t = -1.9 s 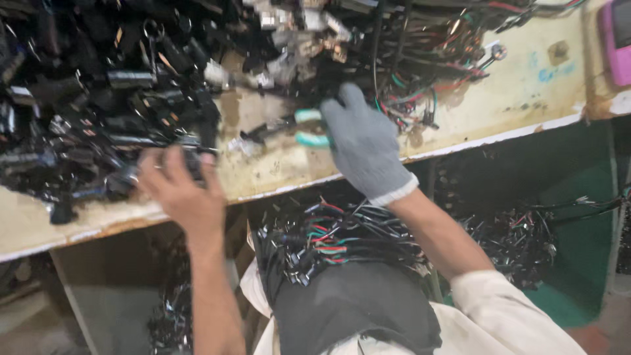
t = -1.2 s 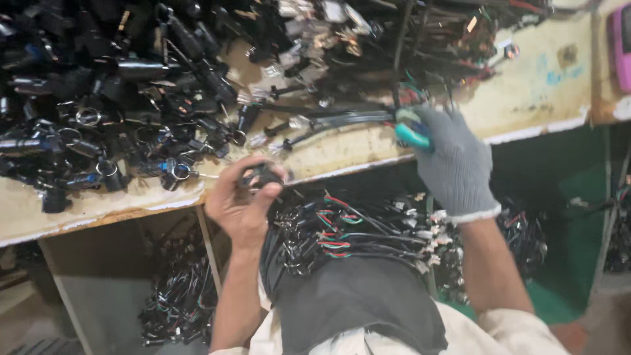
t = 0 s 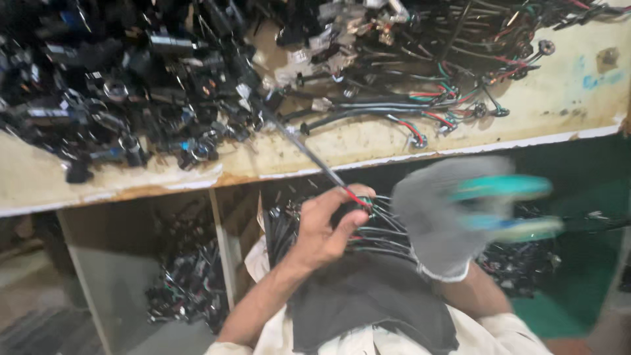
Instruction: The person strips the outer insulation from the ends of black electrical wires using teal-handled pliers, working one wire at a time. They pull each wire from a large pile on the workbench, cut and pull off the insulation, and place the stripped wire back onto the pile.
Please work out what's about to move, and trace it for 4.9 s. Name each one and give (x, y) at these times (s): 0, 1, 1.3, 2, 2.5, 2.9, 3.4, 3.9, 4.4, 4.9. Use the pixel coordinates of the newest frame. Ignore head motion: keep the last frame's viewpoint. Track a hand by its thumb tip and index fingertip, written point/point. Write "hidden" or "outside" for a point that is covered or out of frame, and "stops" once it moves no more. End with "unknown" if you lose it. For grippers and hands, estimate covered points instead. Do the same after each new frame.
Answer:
teal-handled pliers: (478, 209) (508, 175) (488, 159) (367, 153) (405, 239) (449, 198) (498, 137) (404, 135) (394, 147) (376, 249)
black wire harness: (308, 153) (270, 152) (312, 168) hidden hidden hidden hidden hidden hidden hidden
black wire harness: hidden hidden hidden (359, 103) (349, 95) (337, 121) (373, 138) hidden hidden hidden
black wire harness: (357, 113) (357, 113) (357, 113) (357, 113) (357, 113) (357, 113) (357, 113) (357, 113) (356, 122) (329, 140)
black ignition lock: (347, 212) (358, 212) (361, 220) hidden hidden hidden hidden hidden hidden hidden
black ignition lock: hidden hidden hidden (238, 103) (356, 202) (350, 202) (394, 222) hidden hidden hidden
black ignition lock: hidden hidden hidden hidden hidden hidden hidden (186, 153) (333, 209) (341, 212)
left hand: (360, 212)/(361, 191) (371, 223)/(377, 198) (371, 224)/(364, 169) (262, 120)/(241, 103) (362, 208)/(370, 181) (366, 214)/(370, 188) (381, 246)/(396, 202) (212, 162)/(193, 141) (346, 222)/(338, 192) (352, 217)/(363, 199)
right hand: (419, 176)/(410, 199) (470, 186)/(471, 188) (465, 166)/(465, 170) (383, 156)/(382, 144) (394, 208)/(392, 191) (396, 198)/(404, 197) (472, 143)/(464, 131) (399, 135)/(413, 130) (401, 147)/(409, 132) (378, 216)/(375, 209)

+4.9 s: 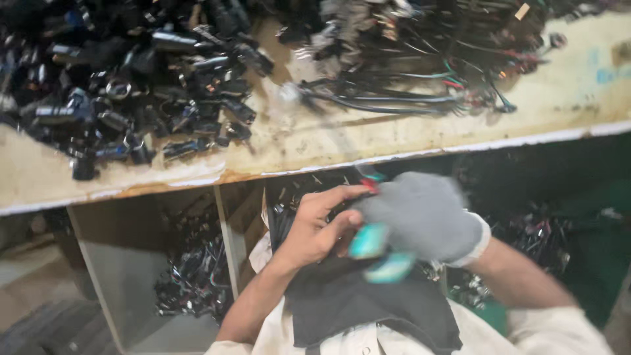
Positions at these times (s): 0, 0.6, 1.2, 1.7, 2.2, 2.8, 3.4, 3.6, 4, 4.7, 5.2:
teal-handled pliers: (380, 247) (429, 235) (451, 136) (405, 152) (408, 234) (414, 197) (443, 113) (436, 96) (404, 130) (390, 198) (495, 186)
black wire harness: (333, 136) (312, 166) (408, 229) hidden hidden hidden hidden hidden hidden hidden hidden
black wire harness: (370, 108) (370, 108) (356, 113) (346, 124) (336, 124) (312, 145) (400, 230) hidden hidden hidden hidden
black wire harness: hidden hidden hidden hidden hidden hidden hidden (367, 88) (348, 126) (321, 129) (315, 147)
black wire harness: hidden hidden hidden hidden hidden hidden hidden hidden (359, 113) (343, 125) (343, 125)
black ignition lock: hidden hidden hidden (245, 107) (362, 199) (356, 199) hidden hidden hidden hidden hidden
black ignition lock: hidden hidden hidden hidden hidden hidden hidden hidden (229, 64) (350, 195) (344, 207)
left hand: (356, 214)/(367, 196) (359, 213)/(371, 196) (351, 240)/(372, 194) (244, 120)/(250, 95) (367, 200)/(383, 188) (366, 201)/(373, 191) (353, 236)/(370, 193) (324, 196)/(340, 174) (248, 89)/(250, 63) (373, 195)/(375, 176) (361, 214)/(366, 194)
right hand: (382, 214)/(379, 206) (419, 203)/(425, 198) (422, 141)/(423, 127) (418, 145)/(427, 130) (399, 184)/(406, 185) (390, 196)/(394, 196) (423, 102)/(441, 92) (423, 103)/(450, 92) (411, 140)/(417, 123) (378, 199)/(368, 175) (460, 185)/(460, 188)

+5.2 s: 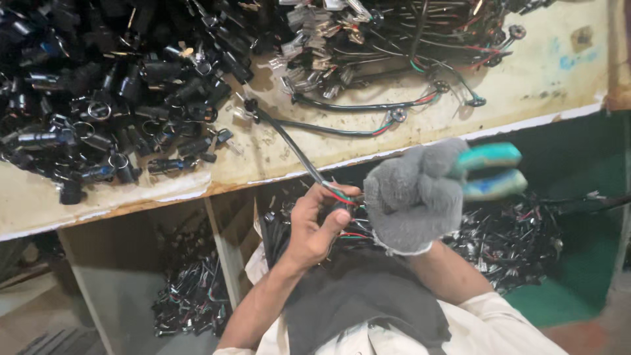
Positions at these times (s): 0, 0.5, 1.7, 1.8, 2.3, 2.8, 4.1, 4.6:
teal-handled pliers: (468, 176) (405, 128) (441, 171) (424, 239) (507, 191) (418, 114) (366, 234) (379, 178)
black wire harness: (296, 153) (381, 218) hidden hidden hidden hidden hidden hidden
black wire harness: (320, 129) (322, 135) (318, 129) (329, 144) (313, 158) (382, 222) hidden hidden
black wire harness: (365, 106) (365, 106) (365, 106) (365, 106) (365, 106) (359, 102) (294, 145) (291, 146)
black ignition lock: hidden hidden (335, 195) (348, 204) (354, 217) (318, 214) hidden hidden
left hand: (348, 215)/(352, 195) (330, 234)/(342, 197) (351, 206)/(352, 177) (363, 214)/(367, 189) (367, 225)/(366, 198) (315, 236)/(332, 197) (346, 206)/(349, 191) (349, 213)/(338, 187)
right hand: (435, 177)/(436, 180) (407, 142)/(398, 121) (403, 171)/(413, 163) (394, 204)/(392, 193) (432, 194)/(427, 199) (428, 117)/(425, 96) (353, 215)/(353, 205) (362, 198)/(367, 184)

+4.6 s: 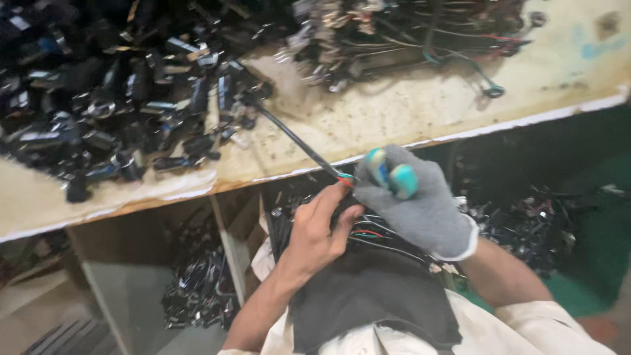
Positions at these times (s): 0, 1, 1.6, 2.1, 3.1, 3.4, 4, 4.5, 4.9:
teal-handled pliers: (388, 174) (508, 202) (434, 93) (423, 109) (397, 168) (370, 183) (380, 133) (405, 118) (411, 103)
black wire harness: (298, 141) (312, 163) hidden hidden hidden hidden hidden hidden hidden
black wire harness: hidden hidden hidden (379, 85) (299, 138) (298, 160) (308, 137) (335, 82) (348, 88)
black ignition lock: (343, 205) (354, 224) hidden hidden hidden hidden hidden hidden hidden
black ignition lock: hidden hidden hidden (285, 157) (354, 202) (345, 203) (312, 185) (335, 182) (342, 194)
left hand: (357, 209)/(346, 183) (366, 231)/(364, 205) (296, 170)/(310, 143) (310, 181)/(279, 145) (366, 210)/(355, 180) (367, 197)/(358, 168) (324, 185)/(322, 165) (349, 187)/(344, 164) (354, 197)/(356, 179)
right hand: (370, 194)/(376, 179) (451, 195)/(448, 200) (432, 91)/(437, 81) (413, 129)/(414, 106) (384, 182)/(380, 162) (371, 179)/(372, 155) (385, 126)/(384, 106) (409, 114)/(416, 104) (417, 119)/(420, 99)

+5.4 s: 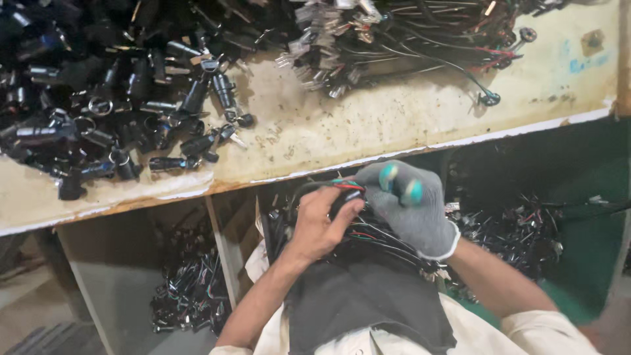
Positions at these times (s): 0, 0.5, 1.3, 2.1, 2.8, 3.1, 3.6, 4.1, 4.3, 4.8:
teal-handled pliers: (398, 184) (395, 203) (542, 124) (466, 100) (543, 205) (489, 162) (404, 140) (461, 130) (419, 140) (392, 106)
black wire harness: (311, 185) (301, 176) (390, 232) hidden hidden hidden hidden hidden hidden hidden
black wire harness: hidden hidden hidden hidden (387, 127) (374, 129) (453, 226) (381, 245) hidden hidden
black wire harness: hidden hidden hidden hidden (385, 108) (385, 114) (370, 97) (393, 82) (381, 87) (345, 87)
black ignition lock: (345, 201) (343, 220) (328, 222) hidden hidden hidden hidden hidden hidden hidden
black ignition lock: (224, 92) (224, 92) (224, 92) (333, 191) (363, 208) (365, 219) hidden hidden hidden hidden
left hand: (358, 205)/(357, 187) (358, 221)/(353, 203) (342, 252)/(352, 221) (341, 201)/(344, 173) (377, 215)/(380, 192) (382, 226)/(384, 200) (389, 286)/(428, 255) (322, 275)/(334, 267) (256, 201)/(255, 179) (211, 157)/(191, 132)
right hand: (378, 189)/(370, 178) (370, 201)/(371, 189) (483, 115)/(497, 122) (456, 108)/(468, 96) (471, 184)/(466, 200) (471, 178)/(470, 178) (388, 156)/(412, 134) (432, 131)/(441, 126) (429, 130)/(435, 118) (403, 122)/(412, 105)

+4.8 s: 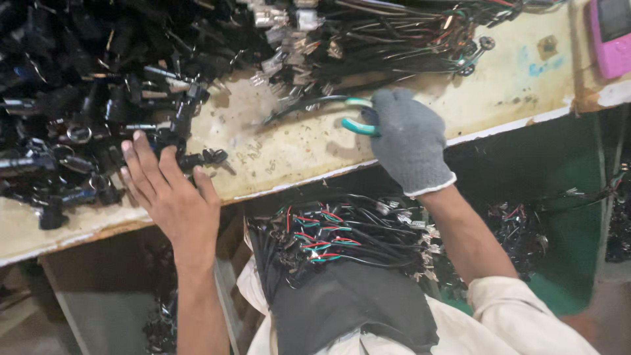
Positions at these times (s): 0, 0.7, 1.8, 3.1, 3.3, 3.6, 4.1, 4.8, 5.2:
teal-handled pliers: (367, 116) (475, 76) (360, 256) (494, 143) (447, 164) (476, 139) (375, 109) (368, 235) (466, 204)
black wire harness: (320, 101) hidden (287, 164) (457, 183) (462, 201) (460, 221) hidden hidden hidden
black wire harness: hidden hidden (311, 101) (311, 101) (311, 101) (311, 101) (308, 102) (268, 146) (279, 206)
black ignition lock: hidden (193, 161) (332, 219) (341, 222) (340, 224) (354, 238) hidden hidden hidden
left hand: (194, 175)/(172, 153) (204, 171)/(188, 158) (348, 227)/(355, 201) (358, 240)/(355, 201) (358, 234)/(353, 201) (342, 257)/(364, 228) (250, 186)/(233, 161) (337, 220)/(345, 200) (345, 227)/(344, 204)
right hand: (379, 130)/(385, 114) (484, 75)/(486, 65) (365, 226)/(364, 221) (441, 159)/(440, 150) (420, 180)/(419, 169) (477, 121)/(469, 107) (384, 119)/(391, 91) (348, 214)/(352, 196) (403, 197)/(403, 195)

